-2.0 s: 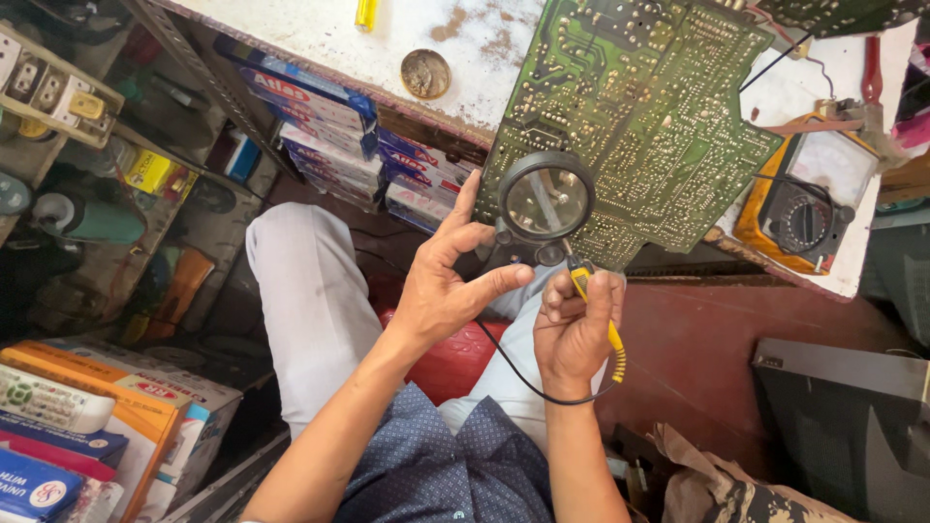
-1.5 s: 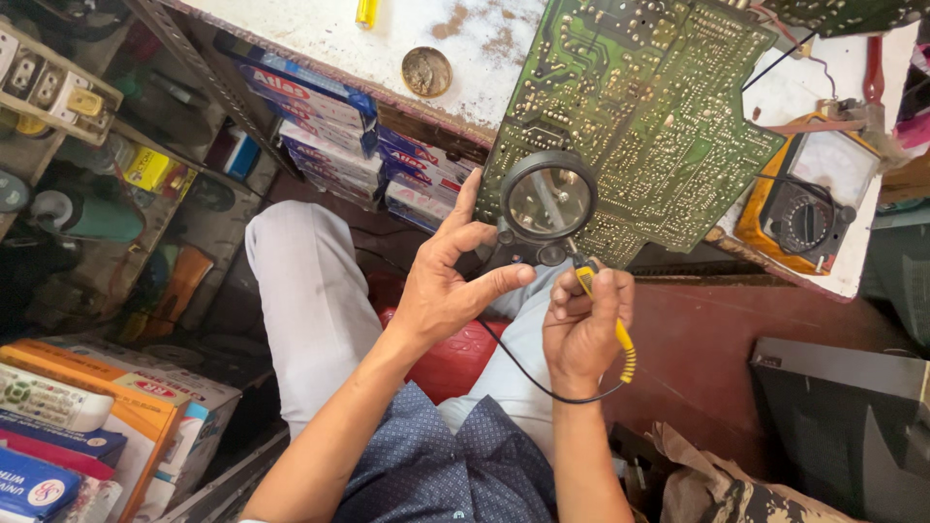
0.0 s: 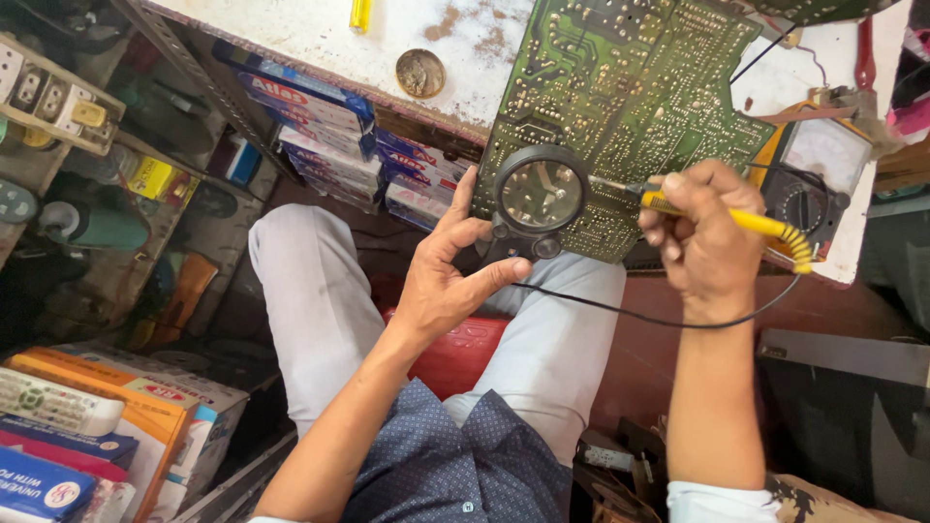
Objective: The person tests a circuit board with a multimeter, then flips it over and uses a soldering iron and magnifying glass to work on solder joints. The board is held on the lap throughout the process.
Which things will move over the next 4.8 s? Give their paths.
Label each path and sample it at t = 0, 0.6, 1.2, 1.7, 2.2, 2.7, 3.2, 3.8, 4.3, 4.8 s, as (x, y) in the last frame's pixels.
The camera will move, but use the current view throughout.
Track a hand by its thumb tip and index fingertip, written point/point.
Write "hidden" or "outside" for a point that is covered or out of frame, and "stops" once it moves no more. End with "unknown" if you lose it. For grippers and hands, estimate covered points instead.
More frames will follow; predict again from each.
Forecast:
yellow soldering iron: (666, 202) (660, 222) (669, 175) (670, 146) (671, 138) (673, 147) (668, 148) (665, 146) (662, 132) (663, 129)
right hand: (680, 182)/(674, 194) (678, 202)/(672, 216) (683, 148)/(686, 168) (677, 122)/(674, 136) (677, 111)/(684, 131) (687, 121)/(687, 143) (682, 121)/(684, 143) (680, 117)/(679, 140) (669, 107)/(676, 128) (668, 101)/(676, 122)

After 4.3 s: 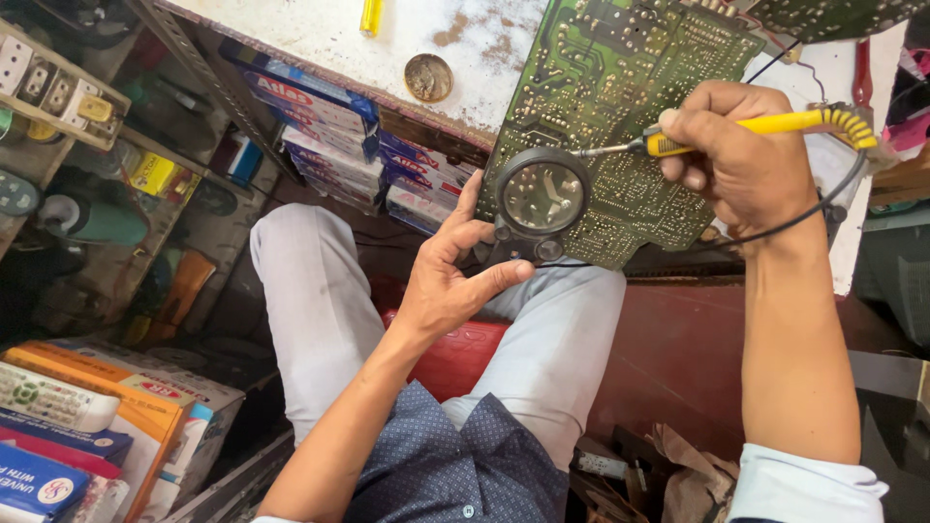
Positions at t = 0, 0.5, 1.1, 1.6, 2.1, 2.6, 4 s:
yellow soldering iron: (667, 142) (667, 139) (672, 141) (673, 141) (666, 141) (687, 214) (575, 278)
right hand: (674, 118)/(681, 139) (673, 113)/(681, 133) (685, 115)/(686, 134) (685, 116)/(687, 136) (678, 114)/(682, 133) (708, 192)/(706, 210) (598, 270)/(585, 279)

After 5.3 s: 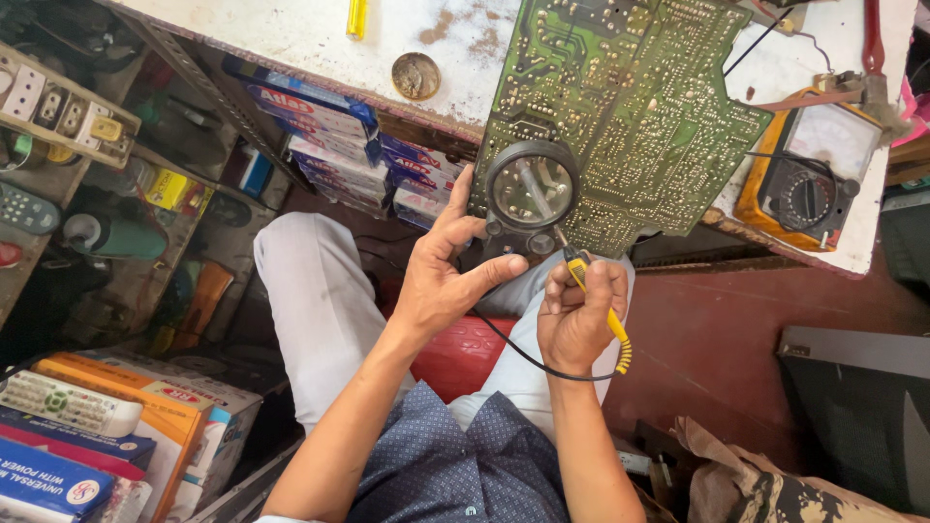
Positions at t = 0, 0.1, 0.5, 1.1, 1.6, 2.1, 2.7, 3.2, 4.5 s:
black magnifying glass: (526, 205) (528, 205) (526, 205) (528, 205) (529, 204) (529, 204) (524, 204) (517, 202) (301, 220)
yellow soldering iron: (578, 272) (577, 271) (574, 270) (578, 272) (584, 272) (579, 269) (577, 270) (577, 272) (380, 85)
left hand: (519, 267)/(500, 242) (520, 268)/(501, 242) (519, 268)/(500, 243) (520, 268)/(498, 242) (521, 268)/(499, 240) (522, 267)/(504, 238) (516, 266)/(506, 235) (512, 265)/(506, 230) (328, 252)/(325, 235)
right hand: (602, 267)/(590, 271) (601, 267)/(590, 272) (597, 265)/(587, 272) (599, 265)/(589, 270) (607, 266)/(594, 271) (602, 264)/(592, 267) (600, 265)/(589, 273) (601, 266)/(589, 273) (357, 95)/(368, 63)

